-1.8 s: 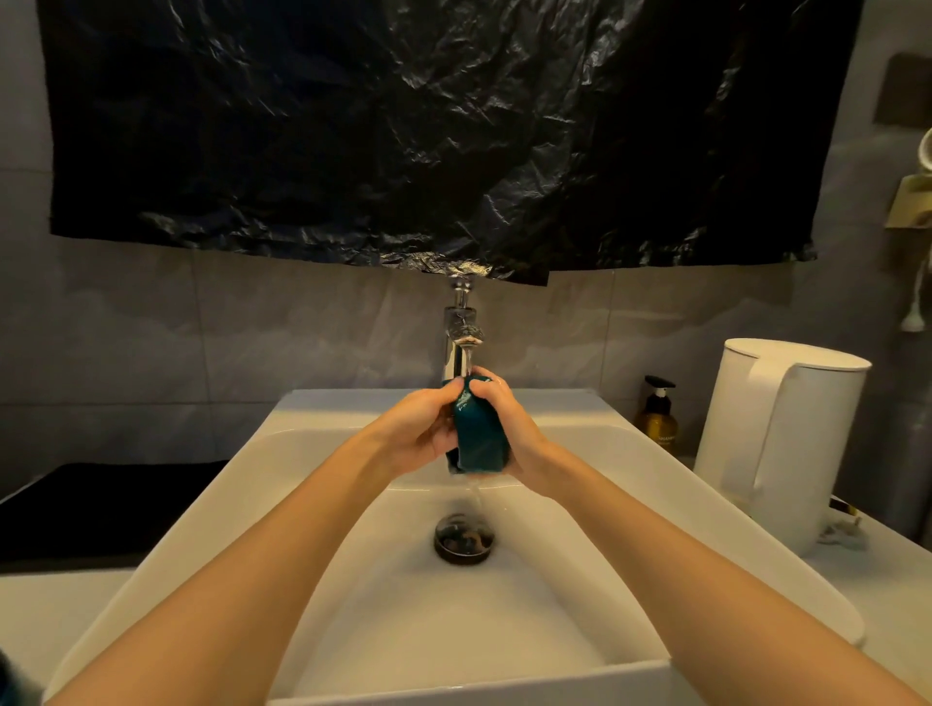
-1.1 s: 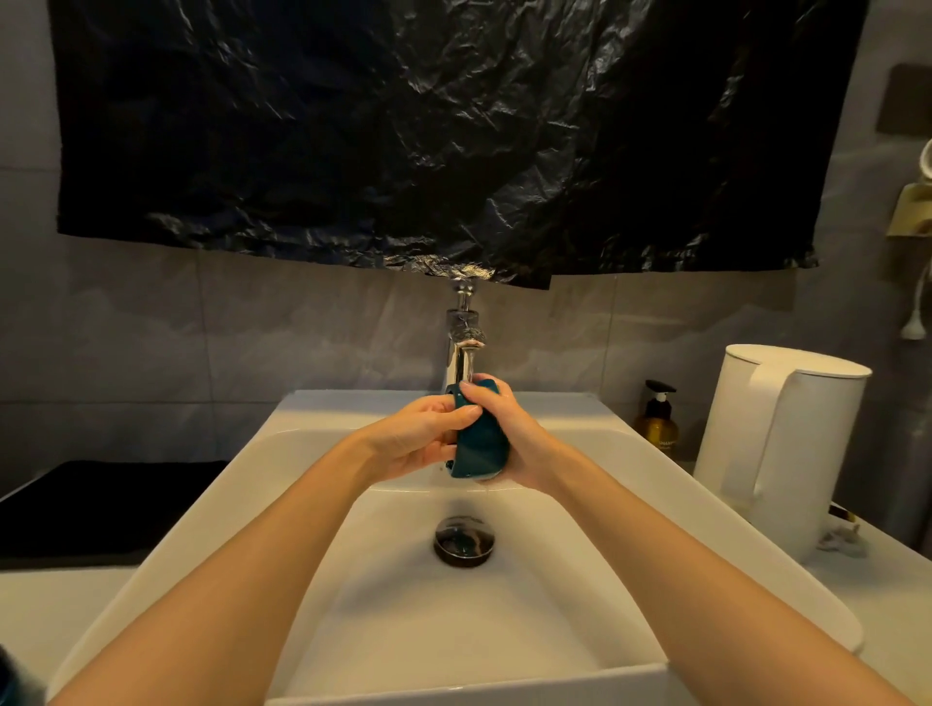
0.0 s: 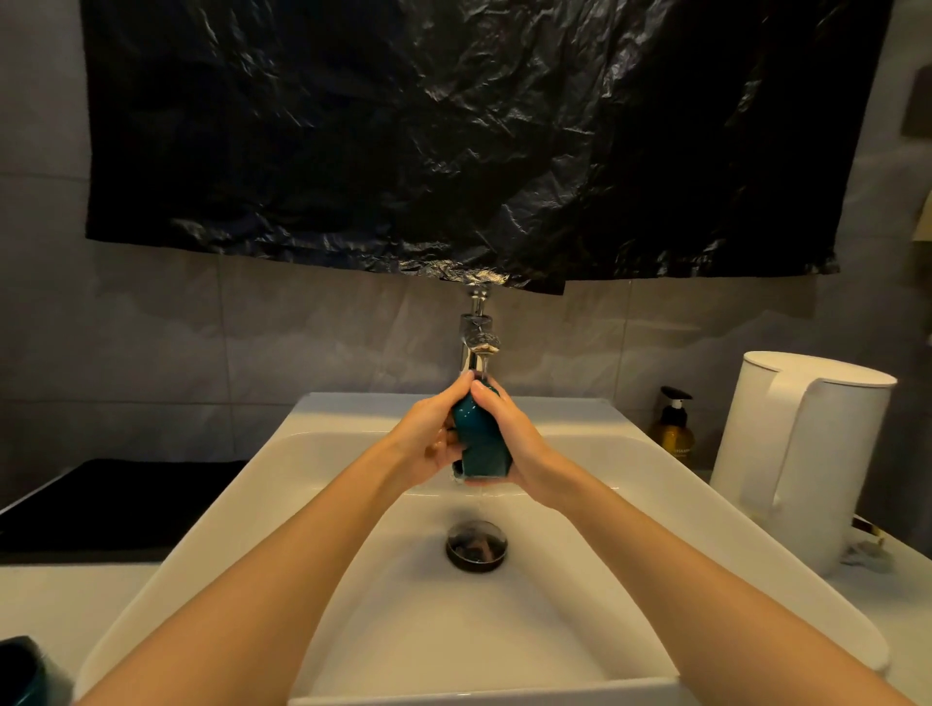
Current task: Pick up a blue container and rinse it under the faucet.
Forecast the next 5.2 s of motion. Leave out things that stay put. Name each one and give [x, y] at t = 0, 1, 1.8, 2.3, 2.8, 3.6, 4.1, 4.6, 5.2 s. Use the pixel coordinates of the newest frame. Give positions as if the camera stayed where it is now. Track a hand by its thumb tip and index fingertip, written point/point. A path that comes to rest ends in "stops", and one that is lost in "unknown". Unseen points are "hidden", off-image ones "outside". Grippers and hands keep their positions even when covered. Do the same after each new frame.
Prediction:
teal faceted ceramic container: [479, 435] [486, 429] [493, 443] [487, 436] [491, 441] [467, 429] [470, 443] [477, 441] [461, 449]
left hand: [475, 376]/[491, 390] [486, 382]/[502, 390] [508, 431]/[511, 418] [505, 456]/[506, 427] [507, 477]/[510, 438] [443, 376]/[456, 399] [466, 383]/[478, 410] [467, 381]/[477, 403] [459, 384]/[460, 412]
right hand: [469, 383]/[460, 386] [480, 400]/[483, 378] [469, 399]/[480, 385] [469, 401]/[476, 392] [480, 386]/[471, 405] [460, 387]/[462, 370] [480, 384]/[467, 398] [471, 381]/[474, 392] [461, 390]/[464, 403]

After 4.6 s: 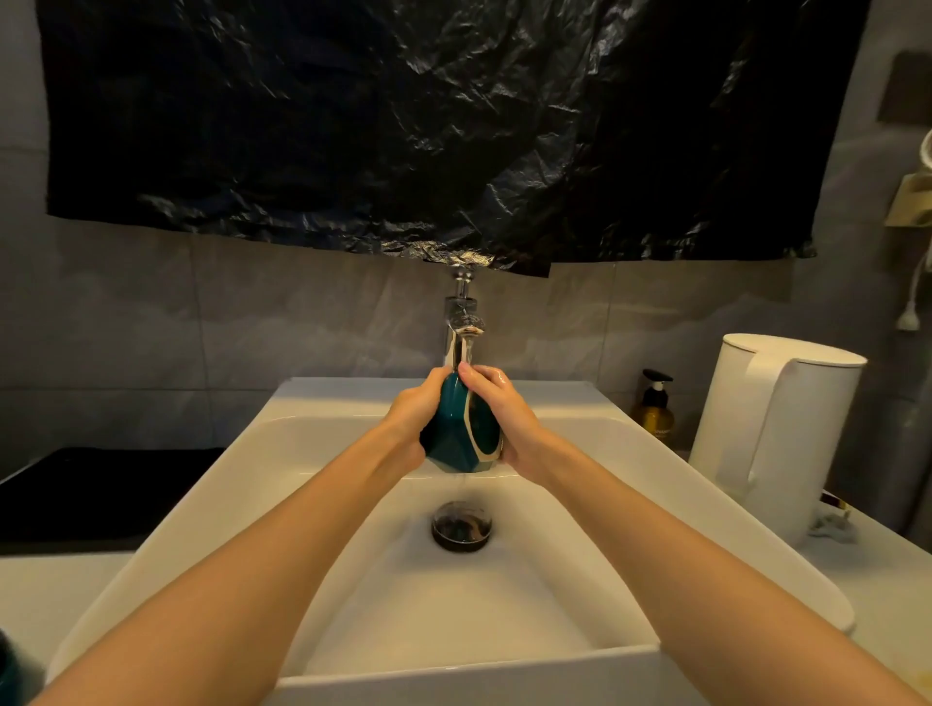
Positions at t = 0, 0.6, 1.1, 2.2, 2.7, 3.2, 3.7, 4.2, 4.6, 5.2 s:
teal faceted ceramic container: [462, 424] [446, 432] [447, 436] [422, 407] [443, 400] [434, 402] [446, 410] [471, 402] [479, 400] [437, 416]
left hand: [451, 363]/[462, 386] [443, 367]/[444, 396] [453, 367]/[455, 404] [422, 386]/[430, 395] [427, 351]/[441, 390] [434, 364]/[431, 389] [446, 365]/[443, 389] [481, 371]/[475, 387] [447, 357]/[470, 382] [437, 348]/[448, 384]
right hand: [455, 363]/[458, 375] [445, 372]/[448, 386] [458, 379]/[445, 399] [461, 383]/[432, 379] [482, 372]/[455, 380] [448, 376]/[436, 387] [466, 387]/[447, 401] [483, 386]/[466, 391] [491, 382]/[474, 385] [442, 385]/[435, 383]

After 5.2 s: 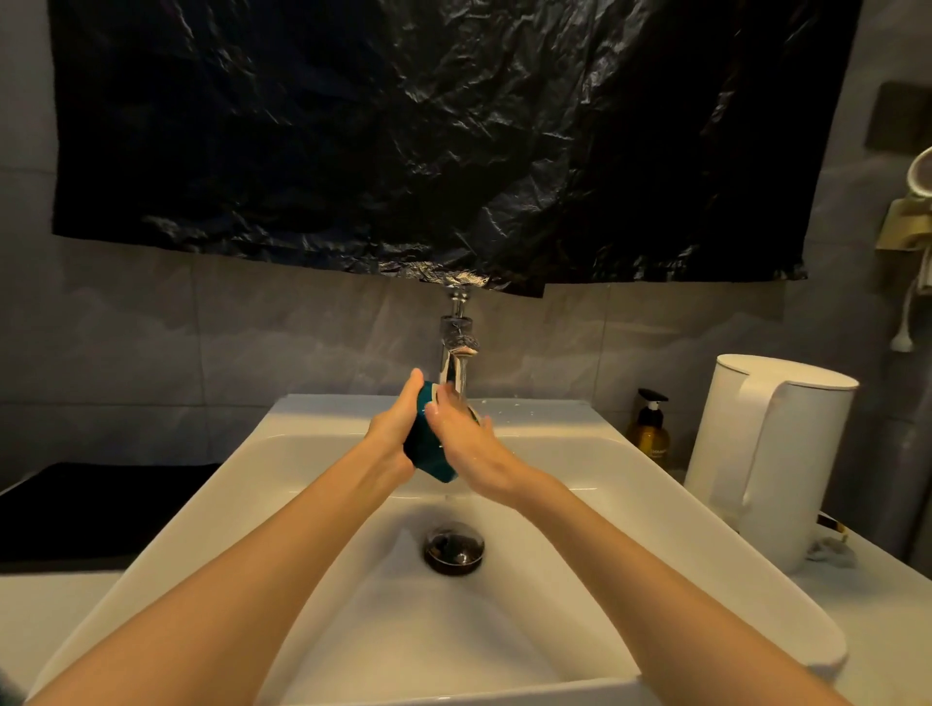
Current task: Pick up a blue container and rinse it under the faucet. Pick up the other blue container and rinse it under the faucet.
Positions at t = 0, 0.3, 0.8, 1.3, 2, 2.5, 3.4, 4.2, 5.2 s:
teal faceted ceramic container: [431, 435] [430, 439] [420, 420] [441, 420] [463, 435] [476, 434] [484, 433] [431, 438] outside
left hand: [432, 367]/[443, 402] [425, 373]/[436, 410] [407, 361]/[421, 397] [426, 360]/[443, 392] [457, 374]/[465, 405] [470, 372]/[484, 406] [461, 384]/[473, 435] [418, 411]/[408, 433] outside
right hand: [436, 404]/[429, 402] [433, 412]/[433, 425] [434, 407]/[416, 380] [515, 362]/[506, 366] [472, 320]/[453, 288] [495, 389]/[472, 417] [461, 464]/[488, 422] [439, 480]/[440, 442] outside

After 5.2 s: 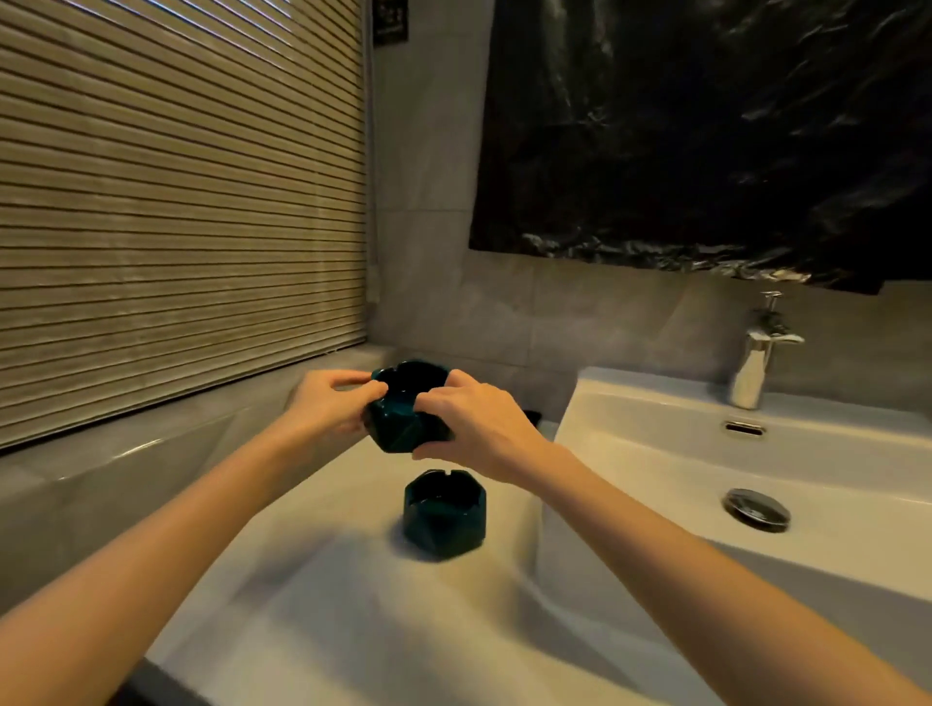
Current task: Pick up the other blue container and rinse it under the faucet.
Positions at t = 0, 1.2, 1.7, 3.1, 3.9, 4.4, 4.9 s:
teal faceted ceramic container: [408, 408] [284, 550] [299, 553] [299, 553] hidden hidden hidden
teal faceted ceramic container: [444, 512] [444, 512] [428, 511] [655, 417] [780, 425] [742, 429] [732, 405]
left hand: [385, 384]/[382, 376] [264, 522]/[277, 514] [328, 473]/[329, 447] [654, 398]/[651, 376] [764, 459]/[822, 389] [744, 418]/[729, 403] [740, 395]/[723, 383]
right hand: [411, 446]/[415, 414] [280, 591]/[294, 555] [413, 520]/[412, 478] [707, 401]/[688, 419] [835, 439]/[838, 386] [839, 430]/[819, 409] [855, 377]/[845, 351]

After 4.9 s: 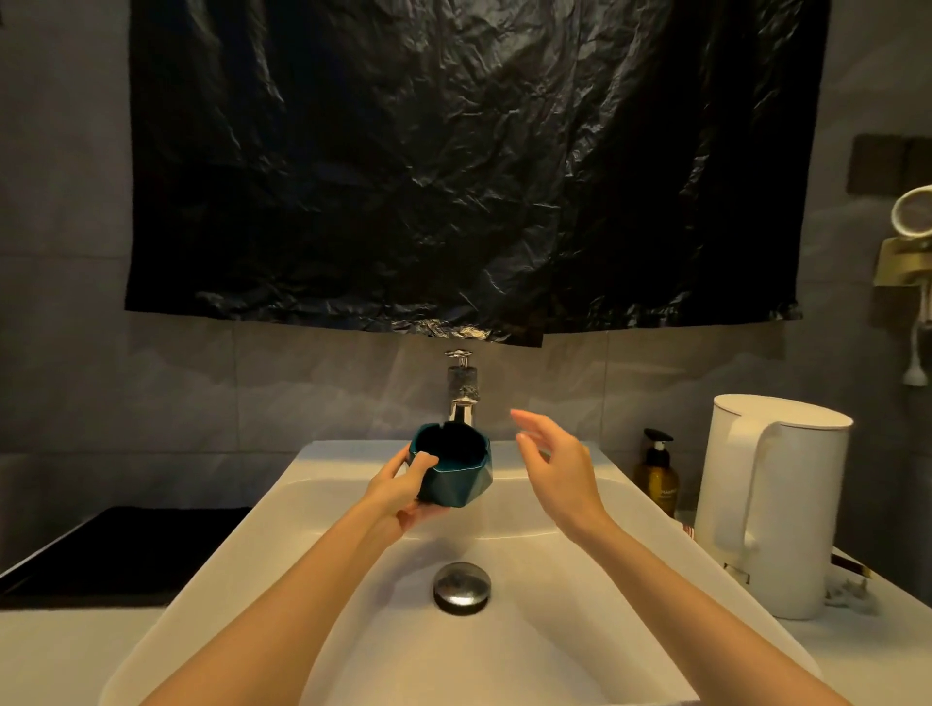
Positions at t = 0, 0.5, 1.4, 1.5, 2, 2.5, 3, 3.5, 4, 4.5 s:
teal faceted ceramic container: [450, 464] [465, 454] [465, 473] [457, 474] [458, 491] [457, 491] [449, 492] [452, 498] [458, 485] [459, 484]
left hand: [439, 461]/[431, 447] [452, 450]/[443, 440] [449, 462]/[442, 451] [448, 463]/[437, 449] [449, 478]/[442, 456] [446, 480]/[441, 454] [441, 480]/[435, 458] [444, 485]/[437, 461] [441, 472]/[435, 465] [442, 471]/[436, 466]
right hand: [518, 433]/[511, 407] [463, 366]/[448, 341] [497, 411]/[483, 418] [480, 466]/[466, 474] [442, 543]/[434, 493] [441, 535]/[436, 479] [441, 538]/[426, 489] [459, 535]/[445, 511] [477, 358]/[477, 330] [455, 349]/[442, 328]

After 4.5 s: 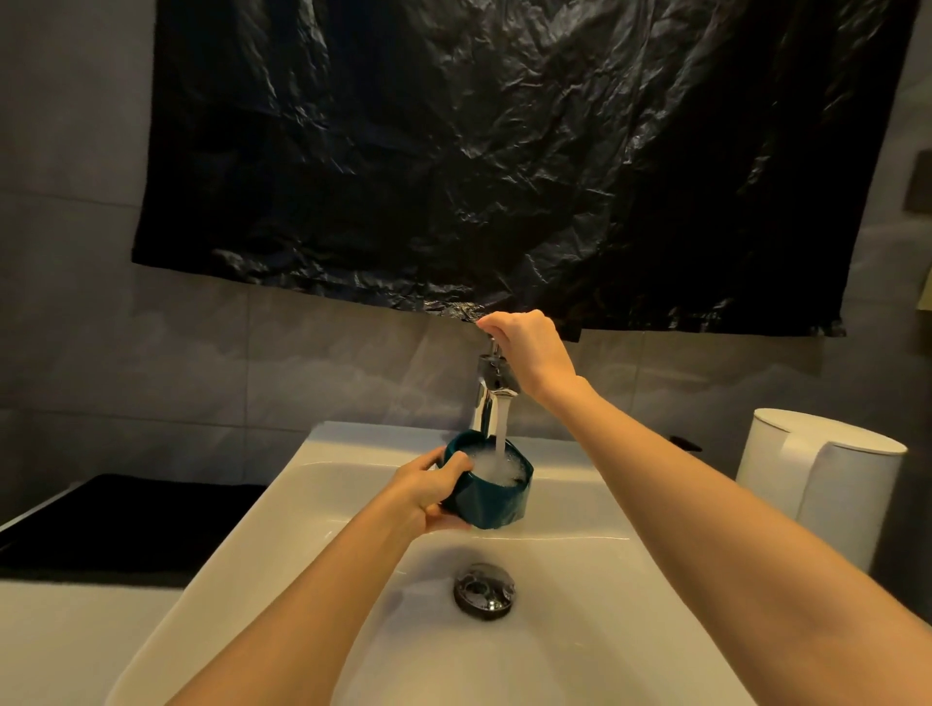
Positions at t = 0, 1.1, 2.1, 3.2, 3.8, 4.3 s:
teal faceted ceramic container: [486, 480] [472, 488] [481, 493] [470, 500] [467, 482] [465, 483]
left hand: [472, 465]/[462, 459] [469, 476]/[452, 444] [471, 476]/[466, 447] [463, 481]/[458, 463] [459, 470]/[454, 437] [462, 470]/[449, 429]
right hand: [493, 336]/[479, 313] [514, 513]/[494, 508] [490, 537]/[462, 468] [460, 556]/[451, 500] [484, 518]/[467, 494] [501, 481]/[505, 478]

